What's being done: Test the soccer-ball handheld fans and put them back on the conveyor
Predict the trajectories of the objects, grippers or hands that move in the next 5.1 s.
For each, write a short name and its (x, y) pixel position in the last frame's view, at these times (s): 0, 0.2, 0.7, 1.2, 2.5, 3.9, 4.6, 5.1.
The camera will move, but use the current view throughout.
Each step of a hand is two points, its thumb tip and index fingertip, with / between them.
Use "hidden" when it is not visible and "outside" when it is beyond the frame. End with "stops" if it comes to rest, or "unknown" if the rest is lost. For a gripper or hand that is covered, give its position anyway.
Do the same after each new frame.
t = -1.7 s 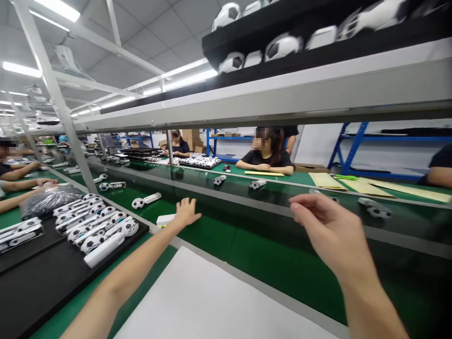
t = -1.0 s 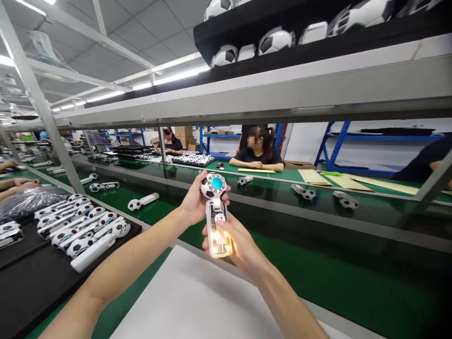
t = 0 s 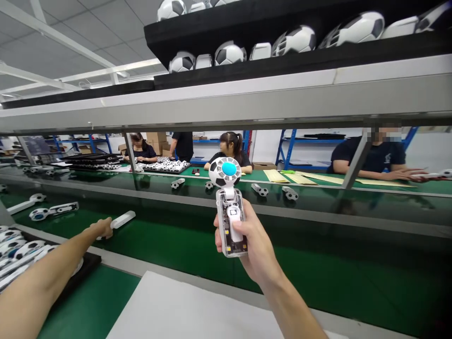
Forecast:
soccer-ball handheld fan: (230, 205) (233, 203) (236, 201) (246, 198) (242, 199) (250, 201) (248, 204) (267, 236)
soccer-ball handheld fan: (119, 222) (124, 219) (161, 222) (185, 210) (162, 193) (163, 201) (161, 202) (123, 212)
left hand: (123, 219)/(118, 219) (122, 225)/(118, 220) (166, 219)/(161, 210) (190, 216)/(183, 217) (206, 219)/(205, 193) (208, 221)/(210, 196) (207, 216)/(212, 195) (186, 199)/(177, 202)
right hand: (228, 219)/(225, 202) (233, 216)/(229, 200) (244, 242)/(229, 206) (255, 243)/(244, 189) (230, 216)/(243, 186) (234, 219)/(240, 188) (234, 218)/(238, 190) (252, 214)/(252, 217)

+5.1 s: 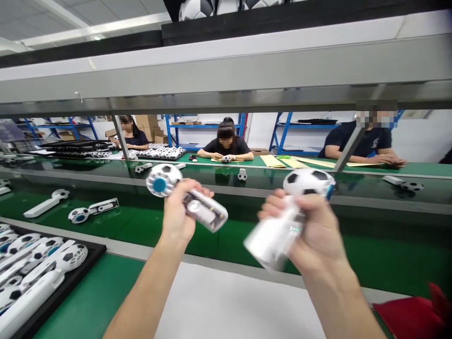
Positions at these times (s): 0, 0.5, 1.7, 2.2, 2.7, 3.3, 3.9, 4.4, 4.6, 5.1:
soccer-ball handheld fan: (291, 217) (285, 242) (238, 203) (252, 195) (259, 192) (232, 206) (233, 209) (234, 205) (226, 204) (227, 204)
soccer-ball handheld fan: (187, 196) (195, 211) (207, 223) (353, 252) stops
left hand: (201, 183)/(191, 186) (197, 189)/(193, 192) (205, 212)/(200, 210) (204, 209)/(200, 207) (200, 209)/(200, 205) (223, 202)/(223, 188) (226, 203)/(226, 189) (227, 199)/(225, 186) (217, 199)/(223, 188) (196, 191)/(199, 194)
right hand: (281, 195)/(277, 198) (264, 208)/(264, 208) (240, 210)/(237, 200) (252, 204)/(254, 194) (256, 201)/(257, 184) (247, 225)/(227, 198) (246, 225)/(229, 200) (238, 220)/(226, 198) (239, 222)/(227, 200) (233, 219)/(228, 199)

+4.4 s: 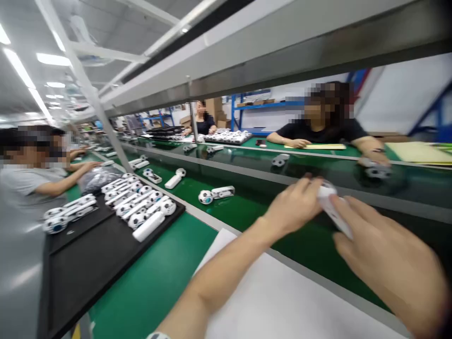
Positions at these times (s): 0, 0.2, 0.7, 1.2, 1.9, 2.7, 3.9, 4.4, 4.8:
soccer-ball handheld fan: (334, 208) (325, 204) (326, 205) (333, 236) hidden hidden hidden hidden hidden
soccer-ball handheld fan: (216, 194) (216, 194) (216, 194) (233, 202) (328, 230) hidden hidden hidden hidden
soccer-ball handheld fan: (175, 178) (175, 178) (175, 178) (175, 178) (175, 178) hidden (321, 159) (325, 164) (334, 171)
left hand: (322, 197)/(318, 180) (303, 194)/(314, 182) (270, 180)/(274, 184) (230, 196)/(223, 192) (280, 213)/(286, 201) unknown
right hand: (340, 229)/(321, 196) (344, 233)/(323, 198) (327, 226)/(320, 198) (323, 229)/(327, 227) (299, 237)/(303, 235) (441, 222)/(388, 202) (426, 233)/(416, 186) (428, 235)/(420, 173) (424, 221)/(423, 163)

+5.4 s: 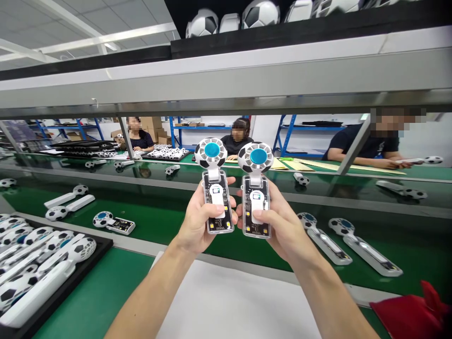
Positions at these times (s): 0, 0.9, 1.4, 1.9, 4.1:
soccer-ball handheld fan: (256, 189) (305, 214) (282, 211) (264, 209) (304, 231)
soccer-ball handheld fan: (215, 185) (208, 199) (143, 202) (195, 199) (240, 218)
left hand: (229, 206)/(230, 179) (217, 189)/(214, 188) (185, 189)/(176, 191) (206, 200)/(199, 192) (179, 175)/(182, 175)
right hand: (251, 208)/(251, 176) (263, 207)/(266, 203) unknown

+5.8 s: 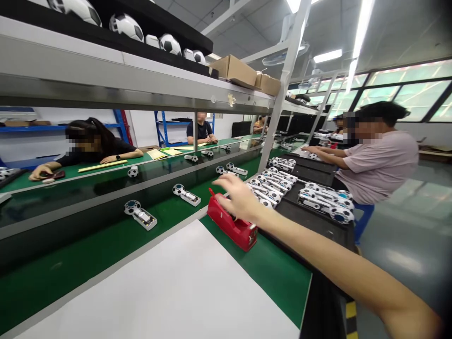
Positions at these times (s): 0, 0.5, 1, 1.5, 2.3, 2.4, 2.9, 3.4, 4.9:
soccer-ball handheld fan: hidden hidden (108, 180) (101, 179) (104, 176) (105, 174) (101, 176) (94, 180) (87, 182)
soccer-ball handheld fan: hidden hidden outside outside (10, 198) (25, 188) (38, 197) (32, 199) (28, 211)

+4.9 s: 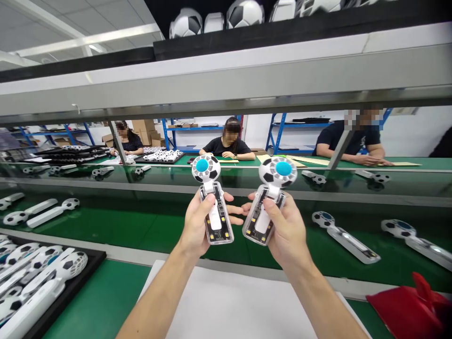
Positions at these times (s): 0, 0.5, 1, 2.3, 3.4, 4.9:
soccer-ball handheld fan: (269, 200) (280, 210) (290, 220) (267, 233) (290, 235) (290, 235)
soccer-ball handheld fan: (213, 200) (176, 193) (208, 218) (221, 226) (239, 229) (239, 229)
left hand: (219, 192)/(221, 195) (193, 191)/(186, 193) (209, 204)/(206, 205) (224, 235)/(217, 228) (221, 228)/(222, 231) unknown

